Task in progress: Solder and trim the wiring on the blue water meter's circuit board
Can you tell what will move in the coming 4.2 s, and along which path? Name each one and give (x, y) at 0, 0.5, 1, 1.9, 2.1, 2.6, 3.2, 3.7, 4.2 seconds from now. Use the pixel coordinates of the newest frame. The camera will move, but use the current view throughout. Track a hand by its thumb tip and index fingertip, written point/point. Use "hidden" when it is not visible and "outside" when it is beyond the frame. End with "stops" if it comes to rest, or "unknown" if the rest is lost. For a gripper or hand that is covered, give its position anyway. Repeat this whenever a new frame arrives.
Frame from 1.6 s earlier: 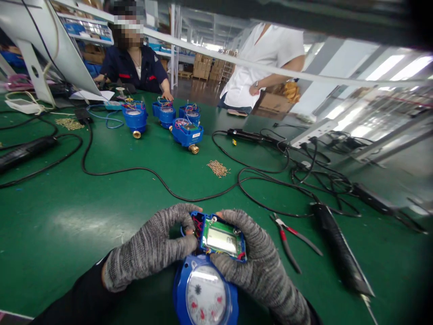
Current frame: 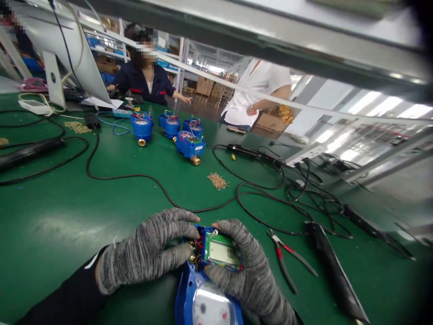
blue water meter with open LCD circuit board: (208, 282) (210, 271) (213, 280) (211, 283) (211, 284) (216, 284) (214, 286) (212, 283) (219, 280)
left hand: (188, 245)/(199, 235) (195, 237)/(202, 238) (189, 246)/(198, 232) (185, 250)/(196, 243) (186, 249)/(194, 242) (190, 255)/(197, 246) (184, 252)/(197, 236) (214, 268)/(208, 225) (219, 270)/(213, 229)
right hand: (210, 261)/(220, 228) (212, 263)/(223, 228) (210, 263)/(222, 227) (209, 261)/(219, 228) (208, 264)/(217, 229) (212, 267)/(221, 229) (208, 265)/(219, 229) outside/(252, 233) (249, 289)/(253, 261)

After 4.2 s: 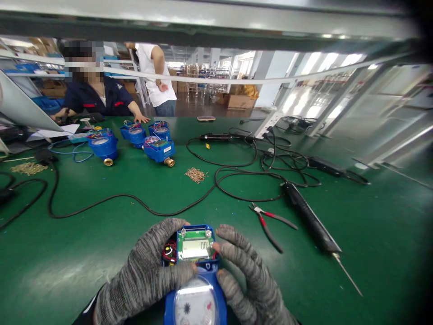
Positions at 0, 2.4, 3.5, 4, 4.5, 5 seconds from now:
blue water meter with open LCD circuit board: (195, 277) (186, 264) (192, 270) (190, 272) (193, 271) (195, 266)
black corded electric screwdriver: (310, 218) (310, 218) (310, 218) (310, 218) (300, 210) (312, 210)
left hand: (193, 267)/(186, 228) (180, 283)/(180, 254) (172, 276)/(184, 259) (171, 277)/(184, 257) (171, 274)/(182, 258) (172, 270)/(183, 259)
right hand: (226, 272)/(220, 246) (193, 248)/(194, 225) (206, 263)/(196, 259) (201, 268)/(187, 261) (284, 210)/(294, 198) (301, 203)/(299, 204)

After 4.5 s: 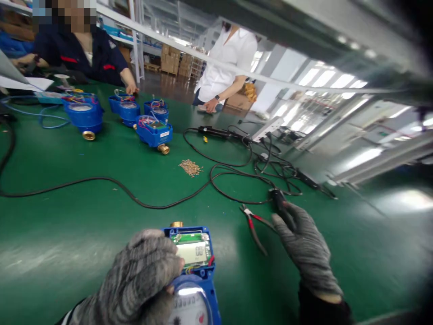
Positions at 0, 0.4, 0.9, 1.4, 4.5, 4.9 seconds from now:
blue water meter with open LCD circuit board: (189, 280) (191, 273) (191, 266) (191, 260) hidden (184, 299)
black corded electric screwdriver: (287, 217) (298, 218) (285, 157) (248, 151) hidden hidden
right hand: (276, 215)/(286, 205) (292, 210)/(288, 211) (299, 140)/(292, 136) (242, 139)/(246, 144) unknown

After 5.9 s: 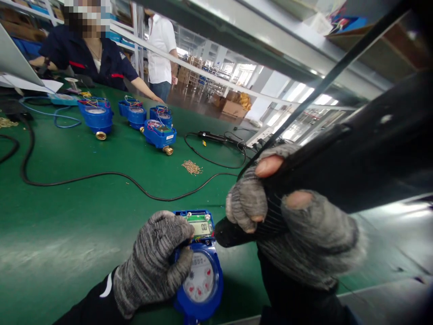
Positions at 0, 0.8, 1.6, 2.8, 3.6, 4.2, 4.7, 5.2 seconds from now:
blue water meter with open LCD circuit board: (198, 260) (200, 255) (200, 251) (193, 247) (193, 247) (193, 247) (193, 249) (189, 251)
black corded electric screwdriver: (318, 181) (311, 174) (322, 170) (271, 148) (263, 157) (260, 154) (262, 150) (217, 148)
left hand: (180, 246)/(190, 233) (180, 246)/(198, 234) (195, 236)/(201, 240) (175, 198)/(170, 184) (172, 200)/(175, 197) (172, 201)/(174, 199) (177, 255)/(183, 205) (180, 257)/(188, 222)
right hand: (302, 162)/(266, 169) (387, 149)/(328, 142) (358, 143)/(327, 143) (284, 135)/(266, 135) (293, 137)/(266, 138) (278, 138)/(260, 138) (292, 118)/(271, 124) (227, 108)/(220, 121)

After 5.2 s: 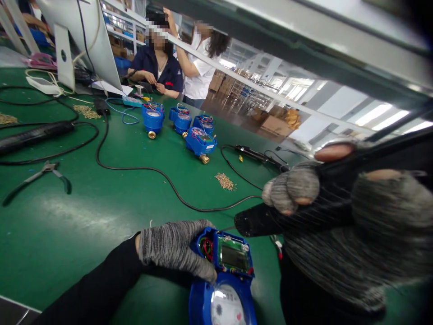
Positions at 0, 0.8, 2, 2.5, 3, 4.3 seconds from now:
blue water meter with open LCD circuit board: (222, 281) (225, 288) (225, 283) (225, 276) (226, 281) (229, 289)
black corded electric screwdriver: (335, 194) hidden outside stops
left hand: (218, 287)/(224, 246) (225, 286)/(227, 244) (191, 258)/(199, 240) (195, 257)/(204, 252) (201, 265)/(211, 257) (200, 270)/(211, 252)

